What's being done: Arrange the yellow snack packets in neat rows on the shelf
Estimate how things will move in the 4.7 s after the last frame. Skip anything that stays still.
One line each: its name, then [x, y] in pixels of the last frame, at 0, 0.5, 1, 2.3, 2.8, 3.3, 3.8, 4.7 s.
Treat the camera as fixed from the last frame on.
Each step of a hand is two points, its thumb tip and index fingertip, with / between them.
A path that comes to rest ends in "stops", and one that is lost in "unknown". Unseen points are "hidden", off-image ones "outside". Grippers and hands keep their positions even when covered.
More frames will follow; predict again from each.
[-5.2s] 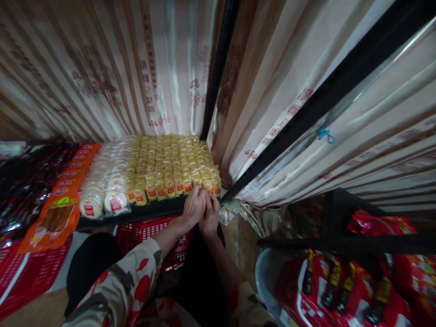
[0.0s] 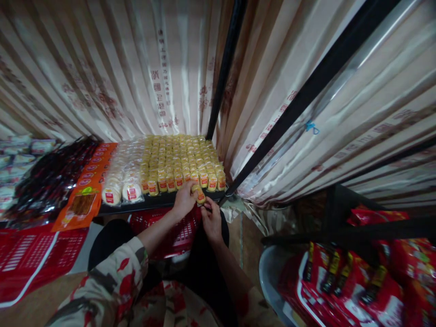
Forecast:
yellow snack packet with red label: [199, 193] [205, 185] [205, 180] hidden hidden hidden [202, 179] [202, 179]
left hand: [194, 193]/[198, 185] [205, 185]/[209, 178] [203, 184]/[207, 176] [209, 175]/[205, 164] [215, 172]/[210, 163] [215, 168]/[208, 161] [191, 199]/[199, 194] [193, 203]/[202, 199]
right hand: [203, 208]/[205, 199] [210, 203]/[210, 193] [214, 186]/[223, 178] [211, 178]/[221, 172] [209, 180]/[220, 172] [210, 180]/[220, 172] [212, 180]/[221, 172] [203, 192]/[208, 184]

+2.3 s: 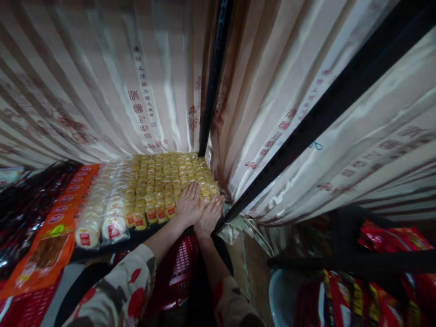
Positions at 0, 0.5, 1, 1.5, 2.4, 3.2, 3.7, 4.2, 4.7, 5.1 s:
left hand: [203, 200]/[198, 187] [209, 196]/[203, 185] [208, 191]/[201, 182] [183, 236]/[192, 227] [186, 237]/[197, 230] [184, 233]/[191, 220] [176, 233]/[188, 223] [178, 188]/[179, 178] unknown
right hand: [205, 204]/[215, 195] [203, 206]/[214, 195] [204, 206]/[215, 195] [207, 207]/[216, 196] [197, 222]/[202, 211] [193, 219]/[195, 214] [190, 217]/[190, 209] [186, 202]/[193, 189] stops

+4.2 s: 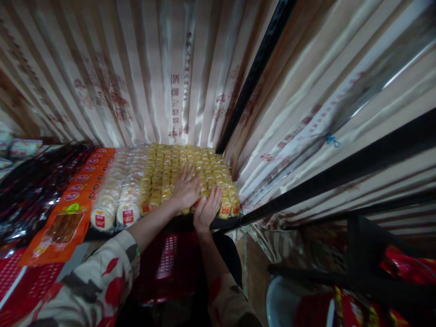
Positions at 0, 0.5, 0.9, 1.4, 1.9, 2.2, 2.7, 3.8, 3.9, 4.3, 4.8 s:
right hand: [205, 198]/[213, 187] [206, 197]/[213, 186] [204, 197]/[211, 185] [203, 198]/[210, 187] [201, 203]/[207, 190] [206, 209]/[204, 195] [179, 187]/[179, 176] [167, 165]/[175, 156] [166, 167]/[175, 158] [164, 167]/[171, 157] [161, 161]/[167, 158]

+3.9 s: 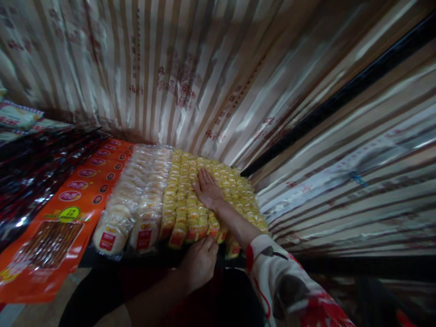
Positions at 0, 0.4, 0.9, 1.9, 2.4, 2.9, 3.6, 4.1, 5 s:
left hand: [212, 253]/[217, 254] [215, 258]/[217, 258] [212, 253]/[216, 251] [188, 247]/[193, 242] [189, 248]/[194, 246] [190, 250]/[195, 246] [192, 249]/[196, 246] [191, 248]/[195, 248] [190, 256]/[194, 247]
right hand: [193, 181]/[199, 171] [191, 181]/[196, 169] [194, 175]/[194, 170] [176, 181]/[179, 170] [170, 174]/[173, 164] [173, 164]/[177, 156] [184, 159]/[190, 153] [201, 166]/[203, 157] [185, 256]/[175, 237]

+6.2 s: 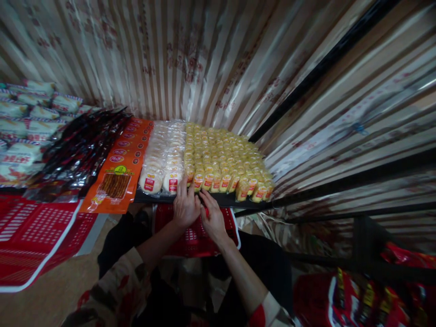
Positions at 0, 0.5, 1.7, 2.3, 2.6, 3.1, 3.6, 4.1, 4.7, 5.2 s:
left hand: [194, 196]/[196, 183] [192, 201]/[196, 186] [153, 182]/[150, 170] [155, 181]/[148, 168] [147, 176]/[144, 165] [157, 169]/[149, 159] [152, 168]/[148, 161] [151, 149]/[148, 146] [161, 139]/[160, 138] [167, 131]/[166, 129]
right hand: [202, 206]/[198, 193] [201, 204]/[195, 190] [173, 198]/[170, 184] [167, 191]/[168, 178] [156, 183]/[163, 166] [161, 181]/[170, 165] stops

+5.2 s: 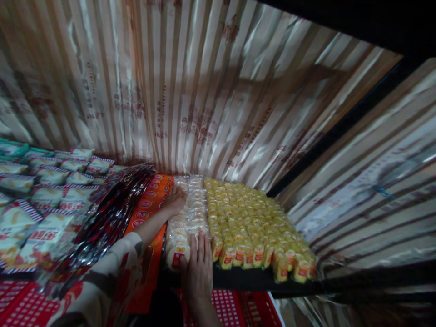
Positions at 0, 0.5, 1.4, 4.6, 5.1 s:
left hand: [186, 191]/[184, 187] [198, 191]/[196, 184] [201, 201]/[199, 191] unknown

